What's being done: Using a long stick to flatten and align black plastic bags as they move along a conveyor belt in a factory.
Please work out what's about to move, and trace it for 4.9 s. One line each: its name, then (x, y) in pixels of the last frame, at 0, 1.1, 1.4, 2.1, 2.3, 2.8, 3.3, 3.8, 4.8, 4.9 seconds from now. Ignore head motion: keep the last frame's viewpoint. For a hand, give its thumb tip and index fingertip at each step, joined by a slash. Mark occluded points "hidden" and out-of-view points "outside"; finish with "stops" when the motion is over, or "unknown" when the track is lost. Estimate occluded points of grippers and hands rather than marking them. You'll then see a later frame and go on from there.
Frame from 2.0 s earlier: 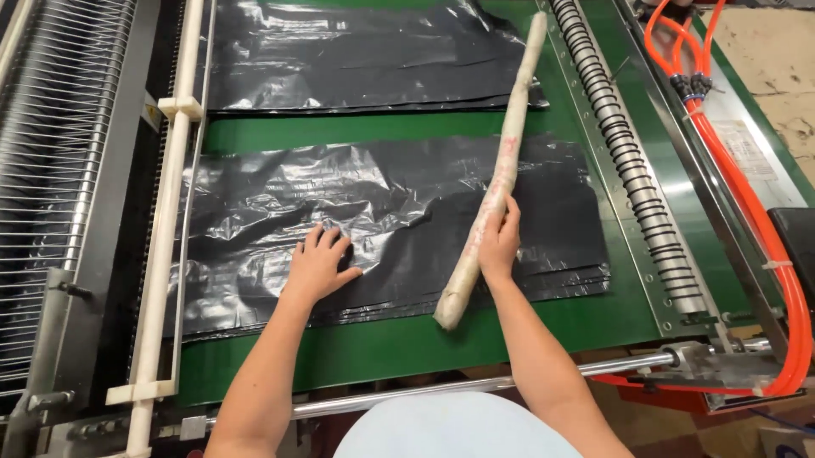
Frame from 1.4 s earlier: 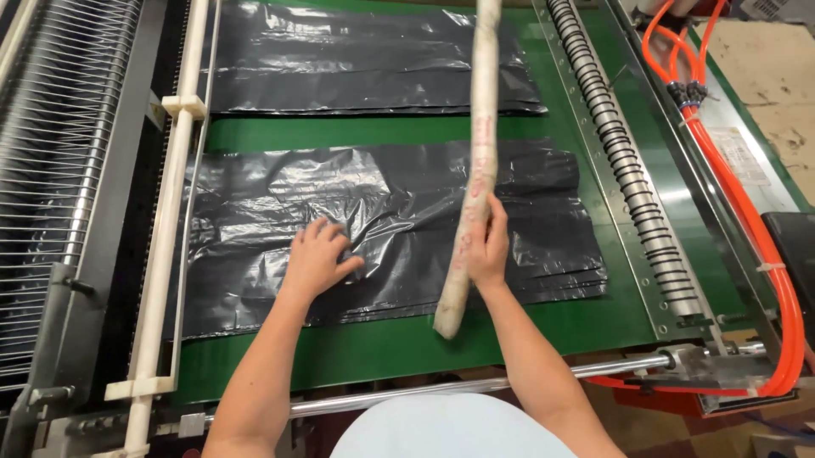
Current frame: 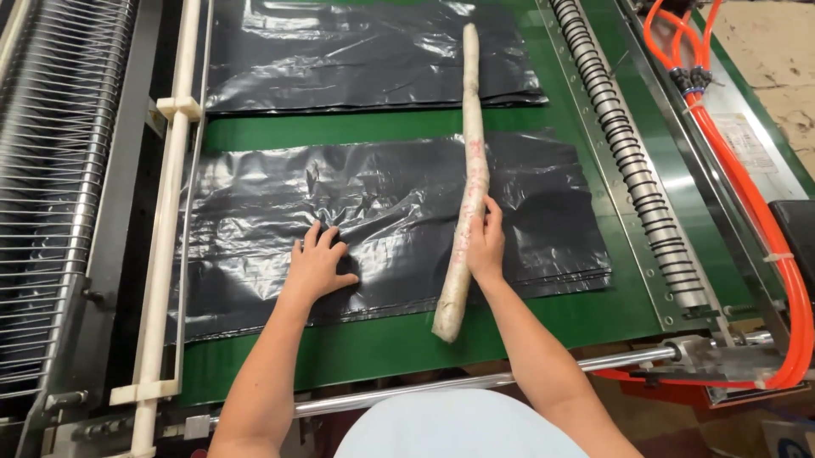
long white wrapped stick with red markings: (476, 172) (359, 167) (375, 168) (306, 179) (281, 190) (270, 186) (406, 177) (484, 161) (453, 164) (405, 149)
left hand: (354, 281)/(342, 258) (319, 230)/(307, 214) (321, 232)/(311, 215) (313, 225)/(292, 200) (304, 225)/(283, 206) (295, 222)/(274, 205) (338, 251)/(325, 226) (352, 273)/(342, 258) (327, 230)/(319, 219) (318, 221)/(304, 207)
right hand: (479, 220)/(487, 199) (422, 258)/(415, 227) (427, 252)/(422, 221) (408, 284)/(401, 253) (400, 294)/(388, 262) (402, 296)/(385, 267) (436, 240)/(436, 214) (488, 213)/(498, 193) (460, 227)/(470, 195) (437, 243)/(443, 206)

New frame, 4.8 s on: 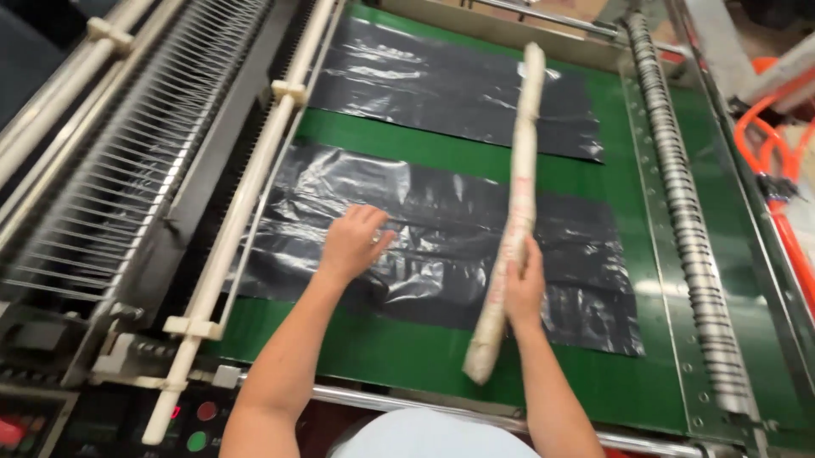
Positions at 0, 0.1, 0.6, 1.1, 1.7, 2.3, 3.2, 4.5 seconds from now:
long white wrapped stick with red markings: (522, 204) (482, 178) (394, 172) (556, 210) (486, 181) (433, 186) (529, 194) (570, 214)
left hand: (389, 231)/(385, 219) (386, 220)/(377, 204) (393, 226)/(373, 200) (393, 264)/(381, 237) (382, 229)/(379, 205) (372, 227)/(365, 204) (379, 242)/(374, 211) (392, 270)/(386, 239)
right hand: (512, 263)/(529, 237) (487, 272)/(503, 240) (447, 292)/(453, 259) (540, 260)/(556, 244) (501, 273)/(518, 235) (464, 285)/(469, 250) (521, 260)/(540, 232) (544, 263)/(566, 244)

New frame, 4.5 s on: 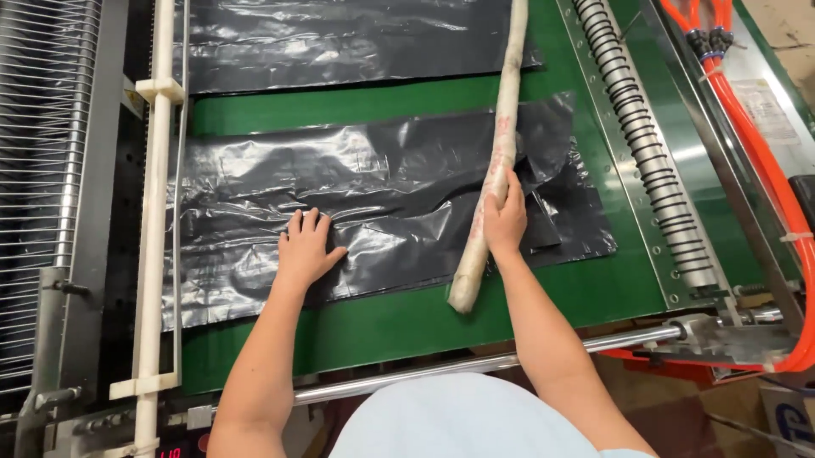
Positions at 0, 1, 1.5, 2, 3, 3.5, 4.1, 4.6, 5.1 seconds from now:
long white wrapped stick with red markings: (504, 137) (256, 186) (500, 149) (499, 139) (442, 141) (489, 136) (231, 186) (379, 147) (507, 144)
left hand: (343, 252)/(328, 222) (287, 202)/(244, 201) (359, 254)/(343, 218) (347, 245)/(334, 210) (324, 236)/(300, 207) (338, 242)/(317, 212) (273, 212)/(226, 195) (322, 228)/(299, 200) (349, 249)/(331, 219)
right hand: (492, 197)/(510, 170) (397, 288)/(385, 258) (497, 198)/(508, 169) (501, 196)/(514, 164) (461, 210)/(467, 181) (488, 197)/(501, 169) (396, 292)/(375, 263) (429, 231)/(427, 200) (499, 196)/(515, 169)

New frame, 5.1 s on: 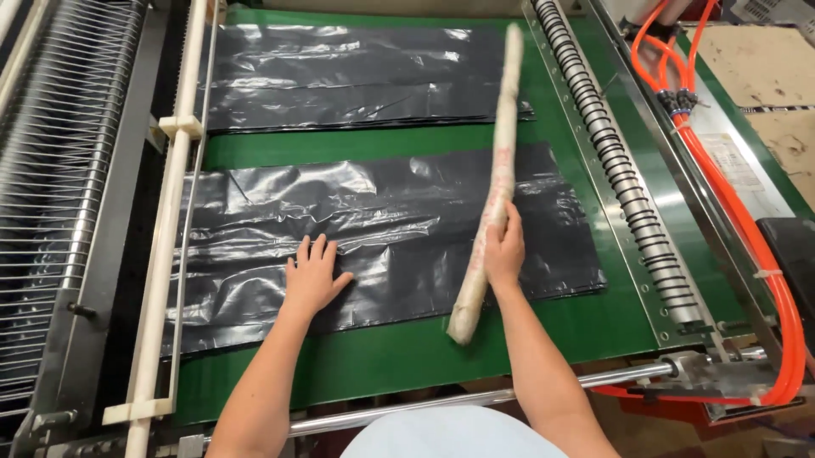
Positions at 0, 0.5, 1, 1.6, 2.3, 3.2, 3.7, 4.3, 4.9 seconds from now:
long white wrapped stick with red markings: (502, 181) (273, 207) (311, 192) (484, 190) (235, 205) (492, 188) (418, 157) (296, 214) (493, 194)
left hand: (350, 275)/(333, 246) (290, 235)/(255, 211) (305, 242)/(279, 213) (343, 274)/(325, 246) (270, 231)/(220, 213) (341, 277)/(324, 247) (307, 242)/(284, 214) (288, 235)/(266, 213) (343, 282)/(328, 255)
right hand: (494, 227)/(509, 203) (401, 305)/(389, 272) (404, 287)/(397, 256) (482, 231)/(494, 207) (397, 315)/(378, 286) (491, 227)/(499, 209) (449, 246)/(454, 217) (401, 300)/(388, 269) (487, 232)/(500, 213)

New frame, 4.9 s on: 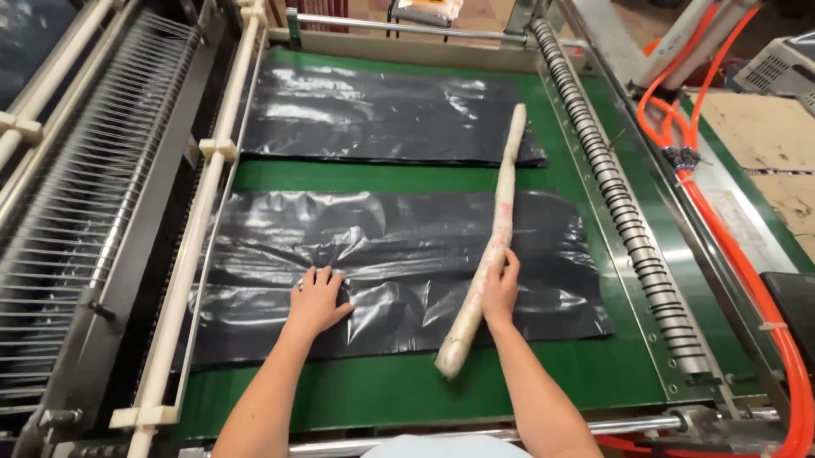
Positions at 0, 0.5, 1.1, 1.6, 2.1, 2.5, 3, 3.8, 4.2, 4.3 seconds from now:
long white wrapped stick with red markings: (502, 232) (412, 182) (331, 223) (405, 217) (389, 218) (382, 215) (359, 219) (453, 225) (517, 225) (515, 223)
left hand: (351, 306)/(339, 279) (339, 278)/(327, 250) (309, 254)/(288, 231) (334, 284)/(329, 276) (332, 283)/(326, 280) (329, 277)/(326, 265) (327, 272)/(323, 257) (335, 300)/(326, 281) (338, 299)/(330, 288) (340, 297)/(332, 288)
right hand: (495, 268)/(508, 251) (448, 287)/(451, 256) (418, 319)/(409, 287) (438, 290)/(437, 262) (431, 296)/(428, 266) (429, 298)/(426, 268) (422, 307)/(416, 277) (467, 271)/(473, 250) (510, 260)/(523, 250) (509, 260)/(522, 249)

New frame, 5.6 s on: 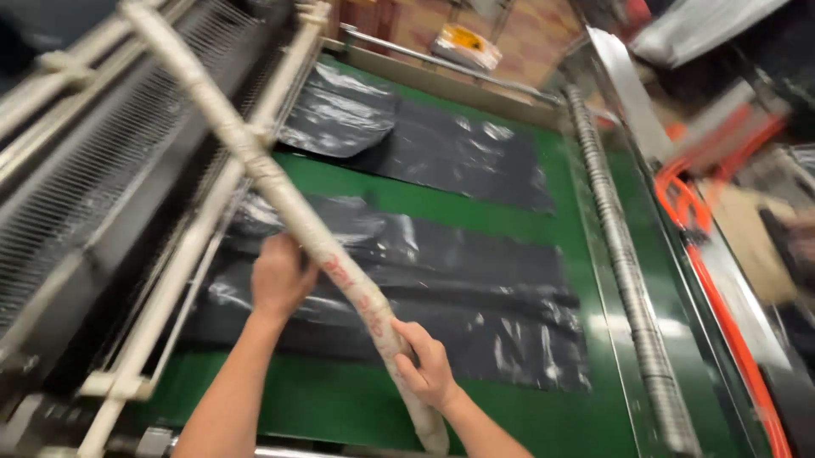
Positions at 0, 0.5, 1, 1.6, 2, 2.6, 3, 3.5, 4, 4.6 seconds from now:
long white wrapped stick with red markings: (303, 226) (490, 254) (471, 237) (290, 225) (449, 234) (511, 262) (425, 211) (321, 197) (536, 252) (344, 189)
left hand: (317, 256)/(300, 249) (343, 298)/(336, 269) (342, 282)/(339, 258) (305, 256)/(285, 225) (347, 283)/(336, 256) (351, 303)/(344, 272) (321, 247)/(311, 221) (334, 264)/(319, 235) (359, 307)/(349, 273) (316, 243)/(305, 212)
right hand: (400, 353)/(395, 323) (488, 294)/(499, 276) (473, 295)/(483, 271) (402, 354)/(393, 323) (463, 295)/(465, 274) (506, 296)/(520, 282) (442, 322)/(453, 291) (411, 333)/(410, 304) (516, 292)/(533, 279) (415, 341)/(415, 312)

